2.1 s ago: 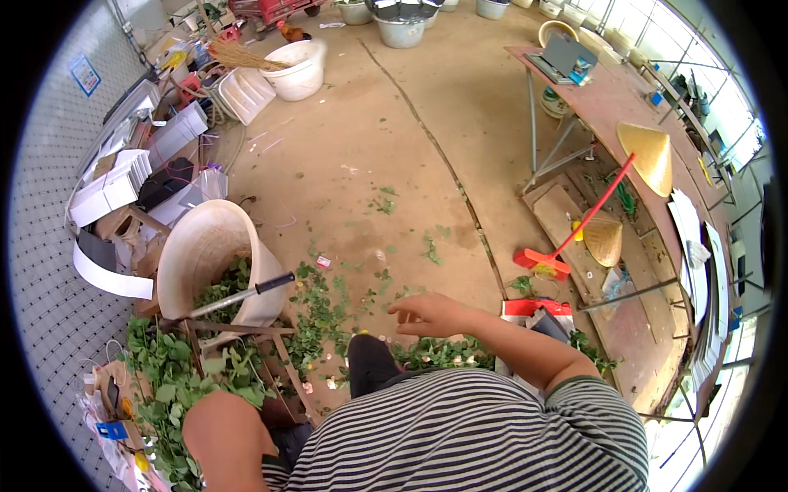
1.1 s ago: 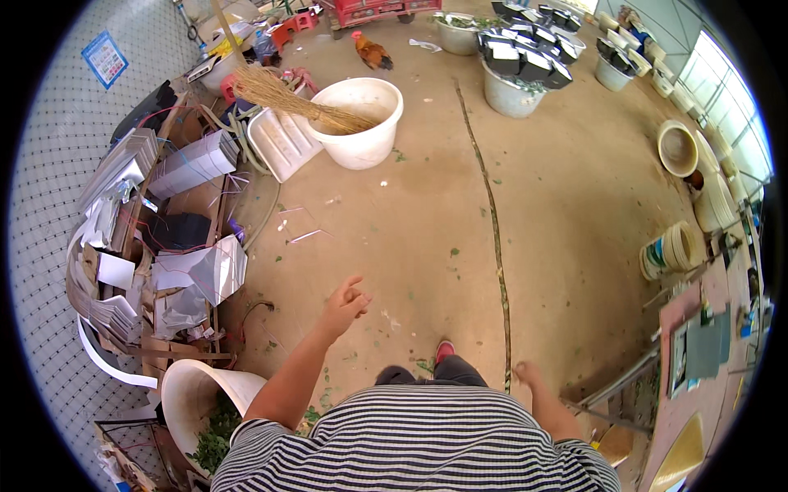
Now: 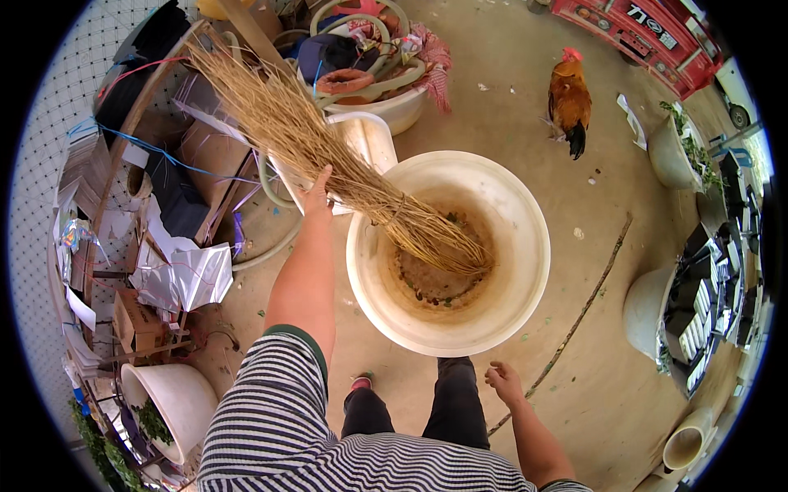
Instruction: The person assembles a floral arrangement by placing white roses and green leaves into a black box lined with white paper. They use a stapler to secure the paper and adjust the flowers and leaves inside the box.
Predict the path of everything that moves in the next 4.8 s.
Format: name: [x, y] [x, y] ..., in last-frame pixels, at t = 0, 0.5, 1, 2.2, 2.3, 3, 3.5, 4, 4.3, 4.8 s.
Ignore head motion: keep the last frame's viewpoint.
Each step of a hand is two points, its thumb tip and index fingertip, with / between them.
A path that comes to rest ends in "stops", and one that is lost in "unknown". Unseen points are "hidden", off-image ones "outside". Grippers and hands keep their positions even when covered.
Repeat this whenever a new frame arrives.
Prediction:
bundle of dry straw: [345, 175] [479, 128] [495, 118] stops
white plastic tub: [448, 252] [448, 252] [448, 252] [450, 266] [439, 268] [247, 460] [268, 451] [243, 438] [243, 443] [244, 452]
white plastic tub: hidden hidden hidden hidden hidden [497, 259] [497, 259] [480, 269] [456, 308] [337, 411]
left hand: [334, 170]/[307, 182] [488, 46]/[494, 20] outside [339, 320]/[330, 306] [328, 339]/[317, 326] outside/[295, 478] [262, 466]/[263, 468] [223, 459]/[219, 465] [228, 460]/[212, 462] [228, 465]/[228, 465]
right hand: [489, 372]/[491, 366] [491, 224]/[536, 177] unknown

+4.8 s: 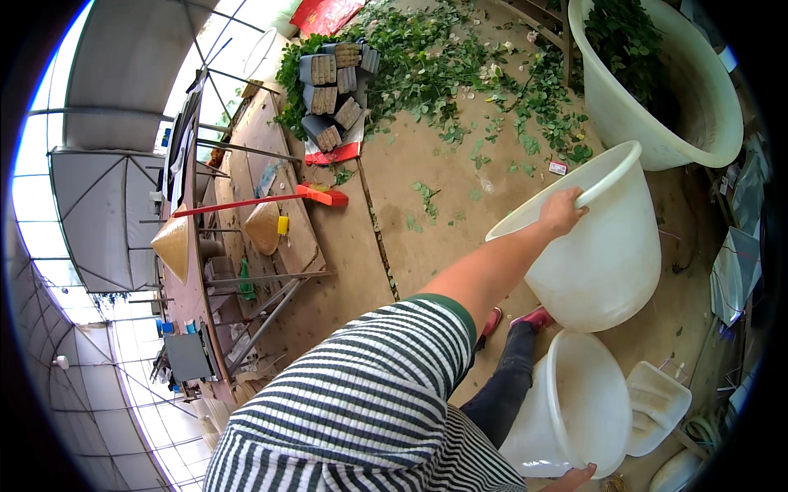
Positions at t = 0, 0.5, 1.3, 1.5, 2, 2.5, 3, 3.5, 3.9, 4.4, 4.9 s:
white plastic tub: [585, 240] [566, 217] [565, 181] stops
white plastic tub: [573, 406] [658, 344] [679, 259] stops
left hand: [584, 211]/[577, 196] [561, 189]/[551, 178] [417, 122]/[417, 112] [398, 65]/[405, 64] [334, 71]/[334, 74] outside outside unknown
right hand: [586, 460]/[587, 463] [695, 371]/[696, 373] [504, 293]/[516, 293] [449, 168]/[464, 170] [468, 49]/[476, 57] outside outside outside outside unknown

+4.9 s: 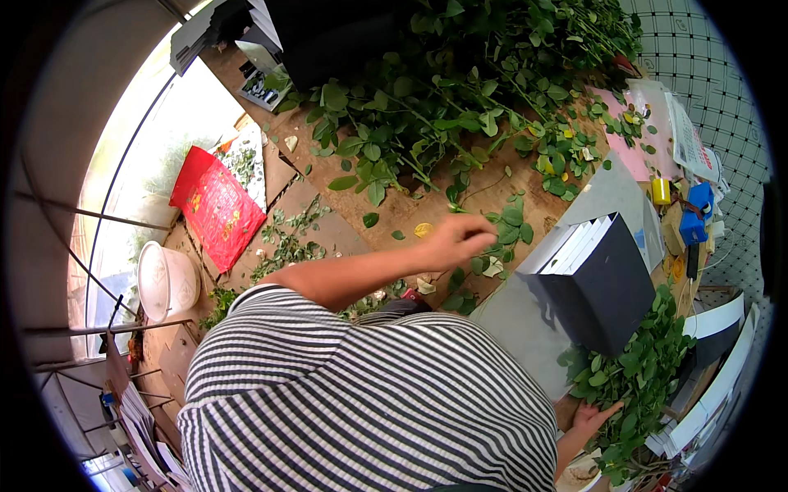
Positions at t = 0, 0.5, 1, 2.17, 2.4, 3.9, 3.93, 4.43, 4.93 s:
leafy rose bunch in black wrapper: [618, 330] [619, 338] [619, 338] [619, 338] [619, 338] [644, 362] [646, 362] [636, 376] [629, 410]
brown leather wrap: hidden hidden hidden outside [619, 430] [643, 346] [646, 348] [635, 363] [622, 407]
left hand: [490, 233]/[490, 232] [382, 117]/[393, 123] [393, 104]/[396, 112] [549, 264]/[548, 251] [696, 295]/[692, 283] [668, 358]/[651, 346] [671, 360]/[653, 350] [649, 397]/[648, 376] [630, 438]/[629, 408]
right hand: [619, 404]/[607, 394] [444, 260]/[437, 252] [411, 183]/[419, 194] outside outside/[634, 467] [638, 361]/[642, 342] [638, 364]/[643, 343] [613, 379]/[619, 363] [604, 422]/[627, 393]

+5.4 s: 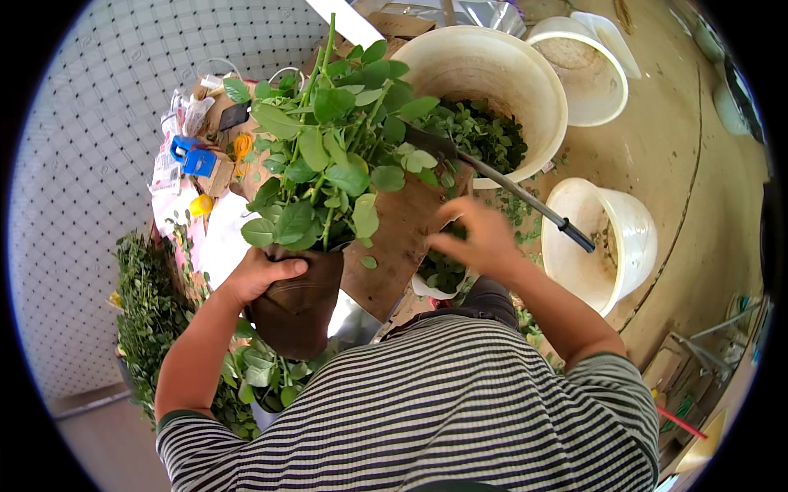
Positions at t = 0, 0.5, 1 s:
leafy rose bunch in black wrapper: [316, 209] [324, 294] [349, 175]
brown leather wrap: [297, 305] [273, 364] [346, 219]
long-handled stem cutter: [505, 184] [513, 137] [520, 53]
left hand: [307, 266]/[307, 236] [319, 353]/[303, 284] [366, 198]/[329, 171]

